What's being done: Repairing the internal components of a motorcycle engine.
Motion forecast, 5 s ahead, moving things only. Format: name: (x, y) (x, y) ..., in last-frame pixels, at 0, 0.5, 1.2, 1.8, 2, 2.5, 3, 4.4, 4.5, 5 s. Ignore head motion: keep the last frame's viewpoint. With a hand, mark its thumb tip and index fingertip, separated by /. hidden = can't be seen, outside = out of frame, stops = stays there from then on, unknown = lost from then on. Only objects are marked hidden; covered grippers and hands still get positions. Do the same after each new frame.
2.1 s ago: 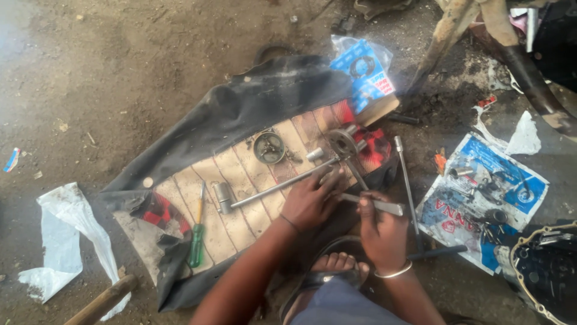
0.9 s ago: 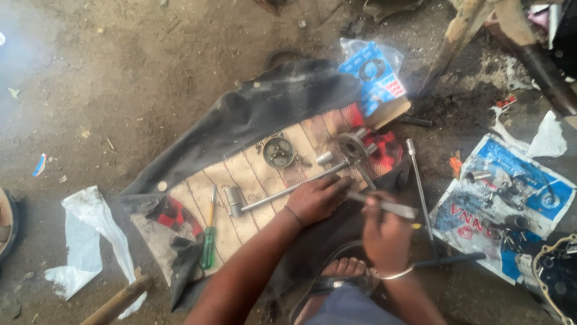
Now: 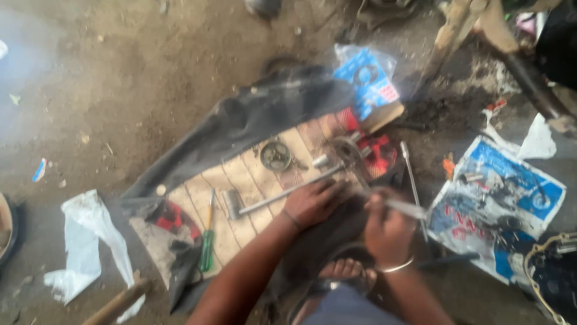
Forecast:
flat steel chisel: (389, 202) (395, 216) (394, 210) (366, 200) (388, 197) (391, 205) (399, 210) (347, 207) stops
cylindrical steel puller with round flange: (336, 192) (335, 197) (332, 197) (326, 197) (325, 199) (322, 199) (323, 197) (302, 211) (309, 207) (316, 211)
left hand: (340, 205)/(345, 186) (339, 206)/(345, 187) (334, 213)/(336, 179) (334, 198)/(336, 188) (332, 197)/(334, 189) (331, 195)/(331, 188) (330, 195)/(331, 189) (311, 217)/(307, 198) (316, 212)/(309, 193) (318, 217)/(315, 200)
right hand: (374, 202)/(373, 198) (377, 205)/(374, 199) (383, 207)/(382, 201) (360, 199)/(360, 195) (374, 192)/(369, 189) (380, 196)/(377, 190) (375, 198)/(370, 192) (398, 213)/(409, 207) (421, 220)/(430, 214) (372, 212)/(378, 206)

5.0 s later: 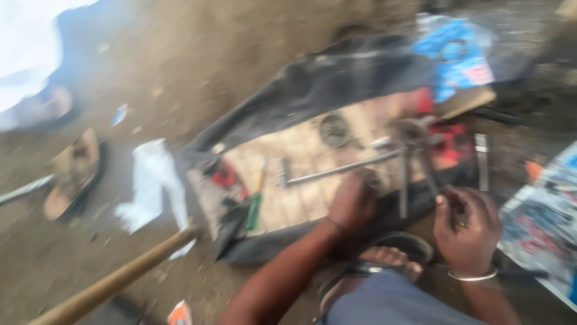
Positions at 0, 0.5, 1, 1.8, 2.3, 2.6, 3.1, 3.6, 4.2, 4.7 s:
long-handled steel socket wrench: (339, 170) (339, 170) (355, 159) (358, 169) (367, 173) (405, 157) (439, 220) (416, 216) (433, 189) (404, 194)
cylindrical steel puller with round flange: (370, 183) (369, 185) (371, 184) (379, 181) (375, 180) (372, 180) (375, 169) (370, 163) stops
short chrome socket: (283, 167) (283, 167) (298, 157) (287, 171) (301, 165) (332, 153) stops
left hand: (371, 190)/(371, 172) (377, 203)/(372, 179) (386, 199)/(385, 177) (384, 198)/(383, 183) (376, 194)/(371, 178) (379, 190)/(374, 169) (375, 183)/(376, 163) (373, 172)/(369, 154) (373, 168)/(368, 151) (370, 169)/(365, 151)
right hand: (439, 197)/(447, 191) (282, 197)/(271, 176) (288, 151)/(288, 136) (286, 179)/(293, 163) (293, 180)/(302, 161) (368, 170)/(399, 126) (424, 243)/(440, 232) (413, 246)/(404, 243) (434, 226)/(426, 221) (412, 223)/(419, 210)

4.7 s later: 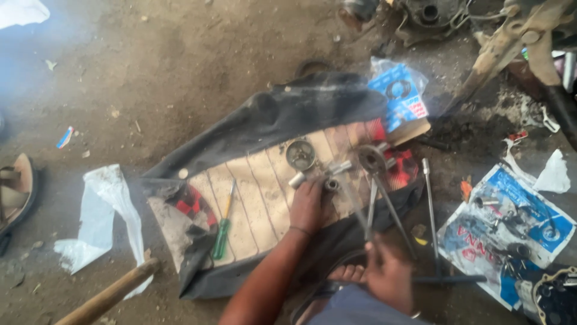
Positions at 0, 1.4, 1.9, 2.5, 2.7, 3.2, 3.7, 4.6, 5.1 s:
long-handled steel socket wrench: (361, 217) (380, 196) (368, 219) (358, 221) (358, 222) (359, 222) (358, 223) (362, 231) (365, 237)
cylindrical steel puller with round flange: (332, 185) (328, 184) (325, 185) (324, 178) (321, 179) (316, 182) (325, 183) (331, 189) (330, 188)
left hand: (330, 194)/(325, 178) (330, 194)/(324, 175) (331, 194)/(326, 177) (325, 177)/(334, 177) (327, 180)/(333, 175) (323, 178)/(320, 173) (330, 177)/(327, 175) (329, 177)/(328, 174) (321, 187)/(329, 181)
right hand: (369, 242)/(373, 230) (378, 233)/(381, 227) (373, 247)/(377, 239) (368, 250)/(372, 237) (367, 249)/(371, 237) (368, 249)/(370, 237) (367, 250)/(370, 238) (326, 195)/(337, 179) (329, 193)/(337, 183)

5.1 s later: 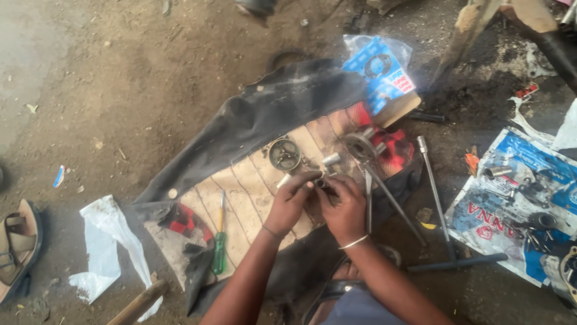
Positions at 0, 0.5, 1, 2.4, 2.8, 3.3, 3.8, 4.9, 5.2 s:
cylindrical steel puller with round flange: (319, 183) (320, 187) (321, 185) (319, 184) (320, 186) (308, 181) (307, 162) outside outside
left hand: (309, 184)/(318, 175) (311, 196)/(320, 175) (314, 193)/(317, 179) (316, 194)/(315, 175) (315, 197)/(317, 175) (316, 178)/(317, 172) (294, 157)/(310, 154) outside outside
right hand: (318, 189)/(325, 177) (316, 192)/(329, 185) (314, 190)/(328, 182) (317, 190)/(328, 180) (321, 201)/(332, 185) (344, 236)/(351, 225) (367, 221)/(375, 208) outside outside

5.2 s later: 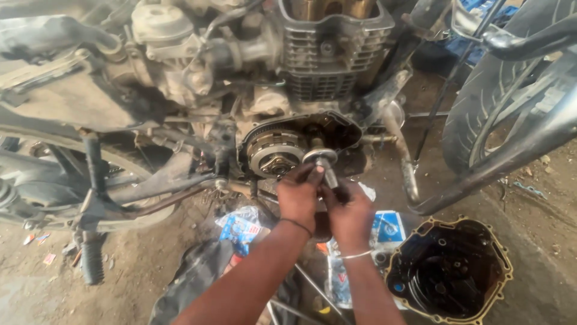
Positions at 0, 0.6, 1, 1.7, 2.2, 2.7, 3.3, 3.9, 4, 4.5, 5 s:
left hand: (322, 171)/(318, 164) (313, 167)/(326, 173) (328, 169)/(330, 170) (325, 169)/(331, 173) (326, 169)/(333, 173) (333, 170)/(331, 175) (330, 177)/(331, 180) (328, 169)/(327, 176) (318, 167)/(322, 176) (335, 172)/(334, 174) (340, 171)/(336, 173)
right hand: (324, 189)/(334, 184) (326, 178)/(330, 185) (328, 182)/(331, 185) (336, 179)/(335, 192) (320, 192)/(335, 185) (332, 189)/(334, 181) (337, 183)/(336, 177) (331, 182)/(327, 186) (334, 181)/(322, 191) (329, 191)/(332, 196) (337, 191)/(329, 198)

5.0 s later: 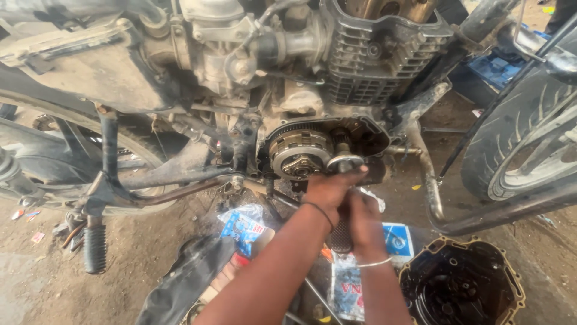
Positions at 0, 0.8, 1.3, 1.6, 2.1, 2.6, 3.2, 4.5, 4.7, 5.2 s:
cylindrical steel puller with round flange: (346, 166) (347, 166) (345, 168) (347, 169) (346, 169) (348, 167) (346, 162) (361, 166) (354, 167) (358, 166)
left hand: (361, 170)/(354, 171) (356, 170)/(354, 171) (358, 170)/(352, 174) (347, 171)/(354, 175) (354, 171)/(347, 172) (343, 163)/(349, 170) (357, 162)/(352, 168) (359, 167)/(363, 175) (360, 167)/(361, 172) (345, 168)/(352, 172)
right hand: (352, 190)/(342, 197) (347, 191)/(344, 193) (341, 190)/(350, 187) (347, 189)/(346, 190) (342, 196)/(356, 191) (359, 185)/(343, 189) (364, 178)/(348, 181) (355, 186)/(372, 187) (358, 184)/(360, 190) (354, 178)/(365, 174)

